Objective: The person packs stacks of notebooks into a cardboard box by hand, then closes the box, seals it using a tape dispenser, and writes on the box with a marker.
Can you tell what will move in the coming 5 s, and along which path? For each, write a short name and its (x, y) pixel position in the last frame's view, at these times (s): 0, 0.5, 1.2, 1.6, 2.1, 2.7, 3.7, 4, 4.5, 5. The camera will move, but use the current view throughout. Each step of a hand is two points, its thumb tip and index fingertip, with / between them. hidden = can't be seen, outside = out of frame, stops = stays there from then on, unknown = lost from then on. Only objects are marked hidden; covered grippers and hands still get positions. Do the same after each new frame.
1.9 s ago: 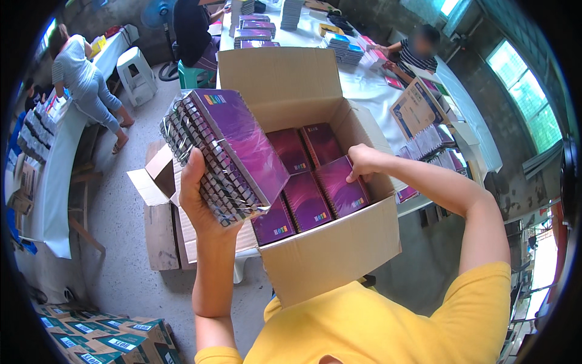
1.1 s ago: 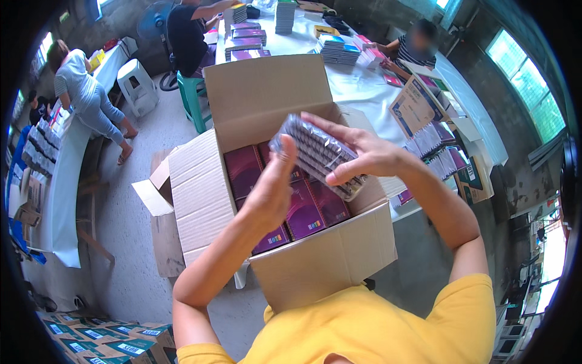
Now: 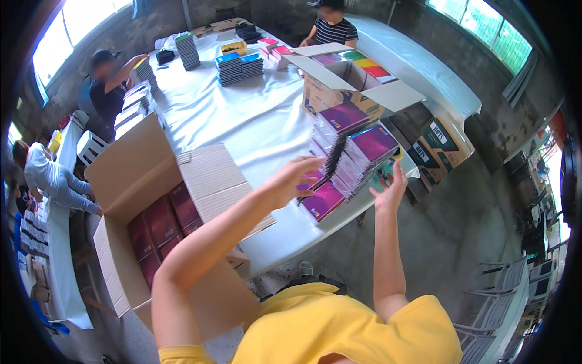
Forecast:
wrapped purple notebook stack: (371, 151) (388, 163) (294, 189) (119, 215) (122, 226) stops
wrapped purple notebook stack: (356, 169) (368, 172) (191, 230) (91, 324) (93, 247) (150, 216) (155, 214) (155, 214) (155, 214) hidden
wrapped purple notebook stack: (322, 201) (322, 201) (322, 201) (322, 201) (322, 201) (322, 201) (321, 205) (323, 212) (292, 155) (143, 215)
wrapped purple notebook stack: (309, 180) (309, 180) (309, 180) (309, 180) (309, 180) (309, 180) (309, 180) (306, 194) (208, 279) (96, 295)
left hand: (318, 160)/(313, 158) (354, 190)/(351, 163) (177, 253)/(176, 203) (91, 346)/(91, 332) (91, 269)/(91, 231) (132, 249)/(114, 221) (303, 191)/(283, 177) (310, 209)/(293, 196) (197, 313)/(190, 265) (100, 315)/(100, 296)
right hand: (392, 159)/(395, 167) (398, 169)/(390, 157) (346, 177)/(298, 157) (122, 197)/(130, 204) (104, 228)/(112, 226) (172, 237)/(152, 207) (320, 207)/(329, 210) (324, 213)/(341, 206) (305, 165)/(307, 126) (144, 237)/(130, 196)

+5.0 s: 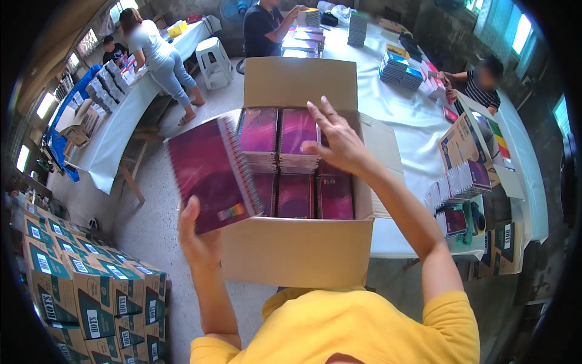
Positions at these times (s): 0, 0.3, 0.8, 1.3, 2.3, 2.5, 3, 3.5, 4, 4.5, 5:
wrapped purple notebook stack: (213, 175) (342, 114) (338, 147) (341, 142) stops
wrapped purple notebook stack: (470, 178) (470, 178) (470, 178) (470, 178) (458, 206) (430, 185) (257, 176) (253, 179) stops
wrapped purple notebook stack: hidden hidden hidden (479, 190) (453, 179) (351, 151) (128, 200) (263, 162) (306, 194) (303, 189) (303, 189)
left hand: (187, 198)/(202, 177) (308, 142)/(309, 109) (301, 164)/(302, 115) (454, 182)/(459, 148) (457, 196)/(436, 164) (306, 190)/(306, 135) (108, 234)/(118, 213) (242, 196)/(240, 154) unknown
right hand: (305, 156)/(312, 112) (344, 165)/(340, 106) (343, 170)/(335, 147) (491, 195)/(485, 205) (470, 224)/(462, 202) (468, 194)/(441, 165) (257, 169)/(259, 180) (285, 156)/(289, 152) (306, 203)/(332, 192) (458, 233)/(452, 240) (453, 223)/(449, 228)

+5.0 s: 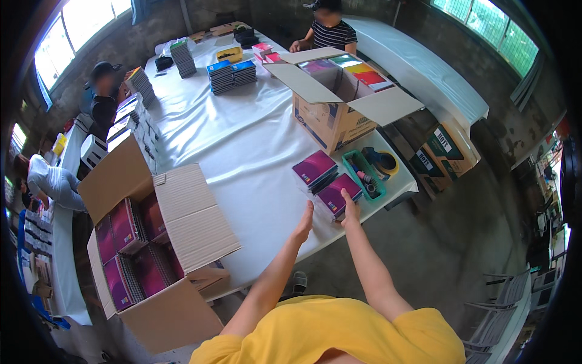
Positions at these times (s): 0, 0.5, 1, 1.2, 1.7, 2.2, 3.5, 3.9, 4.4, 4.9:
wrapped purple notebook stack: (339, 194) (358, 218) (219, 257) (147, 260) (171, 259) stops
wrapped purple notebook stack: (327, 209) (337, 207) (182, 260) (110, 301) (89, 303) (138, 212) (150, 203) stops
wrapped purple notebook stack: (315, 168) (315, 168) (315, 168) (315, 168) (315, 168) (315, 168) (324, 169) (343, 181) (268, 190) (145, 262)
wrapped purple notebook stack: hidden hidden hidden hidden hidden hidden (324, 186) (325, 179) (225, 238) (105, 336)
left hand: (313, 204)/(310, 204) (325, 210)/(311, 196) (199, 286)/(180, 253) (115, 329)/(111, 303) (90, 325)/(87, 302) (134, 250)/(117, 216) (293, 200)/(286, 196) (310, 184)/(305, 177) (225, 261)/(219, 233) (106, 360)/(101, 336)
right hand: (342, 190)/(348, 192) (369, 215)/(353, 199) (237, 268)/(208, 208) (142, 266)/(137, 236) (162, 270)/(163, 240) (140, 218)/(136, 189) (316, 167)/(343, 178) (355, 184)/(336, 176) (292, 178)/(263, 177) (141, 270)/(160, 241)

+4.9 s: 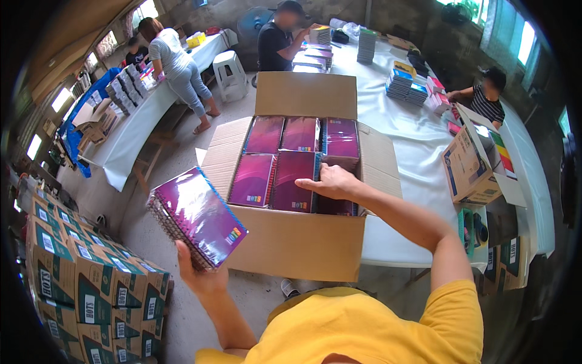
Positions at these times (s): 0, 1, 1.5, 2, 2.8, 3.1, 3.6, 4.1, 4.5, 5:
wrapped purple notebook stack: (197, 218) (334, 187) (333, 184) hidden hidden hidden hidden hidden hidden hidden
brown cardboard box: (298, 175) (298, 175) (298, 175) (299, 177) (296, 175) (296, 182) (299, 186) (294, 188) (275, 195) (285, 190)
left hand: (174, 244)/(190, 215) (296, 207)/(308, 181) (271, 214)/(278, 198) (237, 219)/(252, 197) (241, 167)/(232, 175) (246, 151)/(230, 145) (274, 140)/(259, 125) (262, 139)/(259, 127) (246, 143)/(245, 132) (261, 138)/(260, 129)
right hand: (299, 185)/(324, 175) (339, 175)/(340, 168) (348, 209)/(352, 196) (343, 187)/(328, 178) (274, 127)/(290, 117) (291, 128)/(315, 118) (400, 164)/(406, 157) (351, 156)/(360, 152) (430, 186)/(435, 181) (478, 235)/(486, 225)

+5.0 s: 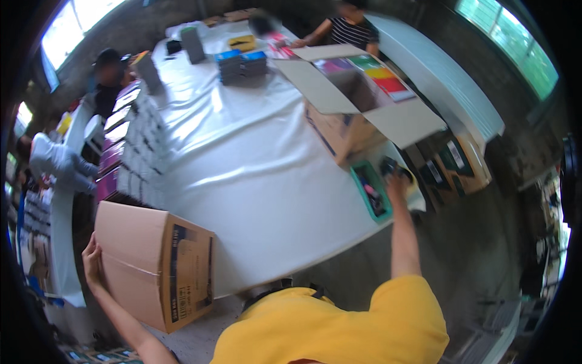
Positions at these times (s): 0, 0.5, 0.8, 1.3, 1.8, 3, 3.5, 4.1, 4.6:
brown cardboard box: (153, 264) (151, 260) (151, 260) (157, 257) (157, 257) (157, 257) (147, 248) (149, 263) (159, 253)
blue tape dispenser with yellow roll: (397, 174) (149, 239) (99, 274) (104, 269) (111, 279) (138, 275) (247, 273) (301, 195) (307, 197)
left hand: (100, 246)/(99, 233) (103, 246)/(97, 236) (104, 241)/(94, 231) (63, 235)/(85, 245) (74, 240)/(77, 241) (91, 230)/(91, 223) (185, 303)/(183, 282) (180, 326)/(163, 306) (216, 262)/(194, 242)
right hand: (390, 180)/(394, 166) (170, 256)/(150, 211) (106, 280)/(83, 257) (114, 274)/(87, 254) (108, 281)/(88, 259) (121, 286)/(122, 263) (229, 306)/(227, 293) (302, 210)/(294, 195) (365, 186)/(369, 185)

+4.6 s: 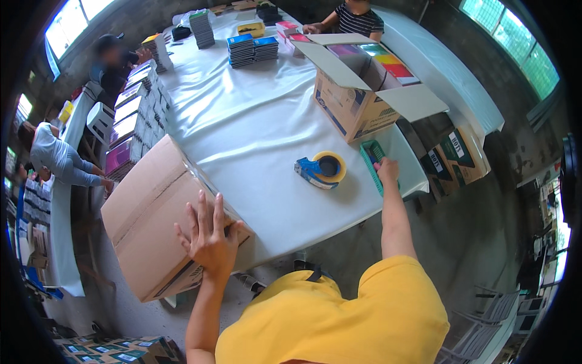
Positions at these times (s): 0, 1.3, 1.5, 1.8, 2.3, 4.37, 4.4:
pink and grey round stamp: hidden (301, 202) (254, 210) (148, 266) (105, 323) (38, 243) (38, 244)
blue marker pen: hidden (280, 193) (198, 228) (152, 306) (100, 342) (72, 232) (86, 226)
left hand: (235, 223)/(215, 200) (290, 192)/(287, 176) (206, 220)/(225, 209) (140, 300)/(159, 282) (87, 335)/(96, 325) (50, 242)/(55, 227) (50, 244)/(55, 227)
right hand: (378, 165)/(382, 163) (295, 203)/(292, 198) (254, 208)/(243, 183) (161, 228)/(151, 249) (115, 314)/(112, 323) (87, 238)/(92, 229) (91, 236)/(95, 228)

